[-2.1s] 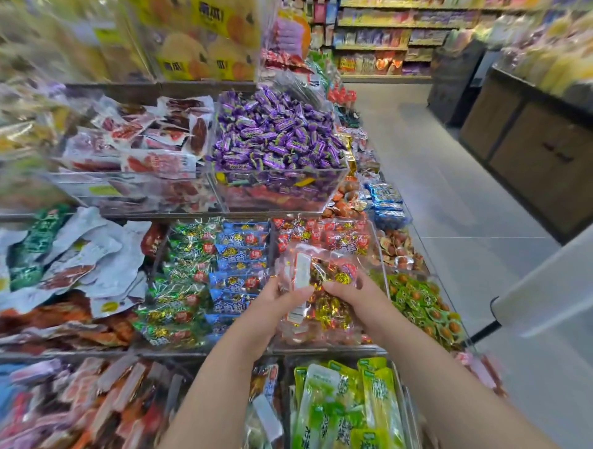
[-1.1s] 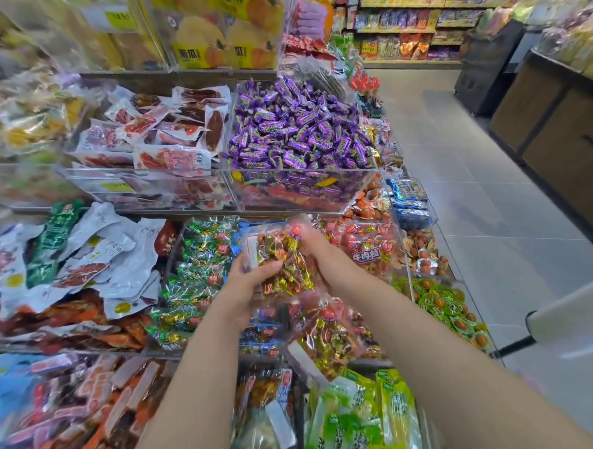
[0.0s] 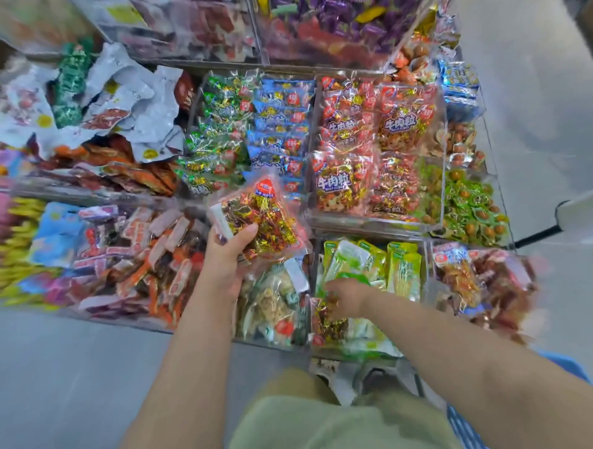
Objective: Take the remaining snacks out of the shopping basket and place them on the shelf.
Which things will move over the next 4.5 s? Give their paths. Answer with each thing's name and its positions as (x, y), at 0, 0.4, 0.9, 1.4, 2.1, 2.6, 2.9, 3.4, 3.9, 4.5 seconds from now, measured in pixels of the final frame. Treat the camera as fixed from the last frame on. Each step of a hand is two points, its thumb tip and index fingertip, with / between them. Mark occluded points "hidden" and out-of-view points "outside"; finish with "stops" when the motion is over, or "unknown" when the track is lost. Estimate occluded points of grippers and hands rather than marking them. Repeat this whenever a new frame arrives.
pink beef snack packets: (259, 222) (263, 231) (302, 171) (294, 141) (320, 127) (314, 122) (314, 124) (315, 128) (325, 118) (343, 146)
pink beef snack packet: (331, 320) (339, 303) (465, 163) (390, 184) (395, 168) (405, 157) (405, 157) (405, 157) (405, 157) hidden
left hand: (260, 229)/(246, 214) (258, 241)/(245, 225) (284, 175)/(284, 169) (282, 145)/(286, 142) (308, 121)/(307, 127) (303, 124)/(305, 123) (310, 121)/(301, 120) (307, 129)/(302, 123) (324, 118)/(312, 113) (355, 107)/(340, 122)
right hand: (329, 316)/(325, 288) (339, 308)/(341, 282) (445, 163)/(471, 148) (381, 167)/(381, 156) (372, 184)/(378, 147) (407, 173)/(399, 136) (403, 144)/(397, 108) (389, 145)/(410, 89) (378, 146)/(410, 78) (401, 118)/(406, 101)

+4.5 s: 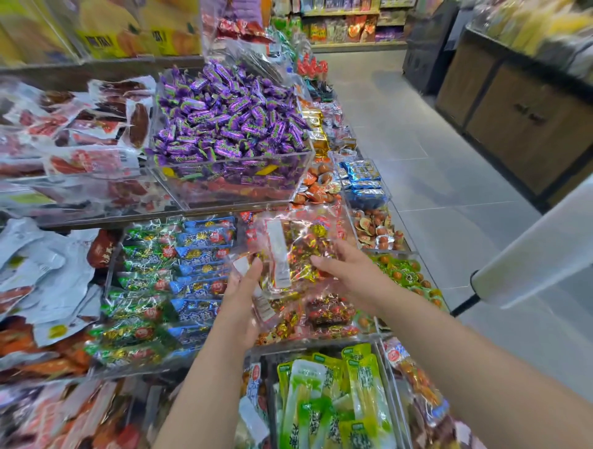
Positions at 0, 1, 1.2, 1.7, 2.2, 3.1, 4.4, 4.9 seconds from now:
pink beef snack packets: (264, 287) (243, 270) (242, 269) (247, 267) (249, 267) (301, 283) (265, 262) (267, 266)
pink beef snack packet: (302, 248) (320, 243) (320, 246) (319, 254) (316, 251) hidden hidden hidden
left hand: (263, 260)/(260, 257) (241, 257)/(219, 259) (239, 256)/(217, 259) (244, 253)/(223, 255) (247, 252)/(226, 254) (281, 254)/(274, 266) (254, 254)/(249, 262) (258, 259)/(249, 260)
right hand: (307, 259)/(310, 238) (346, 254)/(336, 248) (326, 241)/(315, 226) (319, 276)/(303, 228) (301, 267)/(312, 217) (334, 275)/(315, 263) (319, 291)/(307, 232) (320, 287)/(307, 228)

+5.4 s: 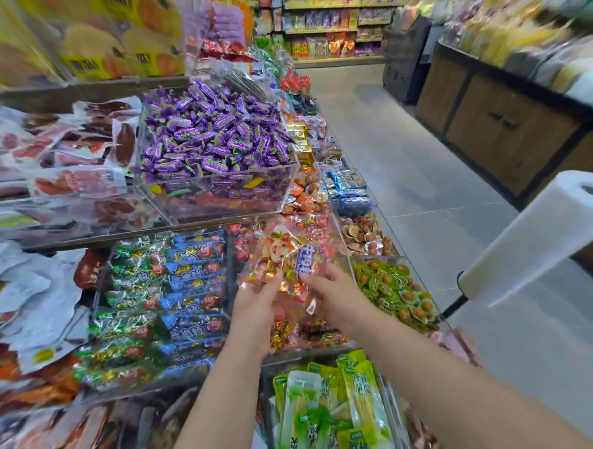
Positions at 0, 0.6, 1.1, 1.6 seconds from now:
pink beef snack packets: (285, 262) (320, 299) (314, 300) (314, 300)
left hand: (281, 272)/(280, 263) (296, 325)/(269, 268) (294, 327)/(274, 271) (296, 330)/(281, 269)
right hand: (297, 278)/(302, 275) (321, 291)/(315, 277) (317, 314)/(311, 267) (314, 317)/(309, 260)

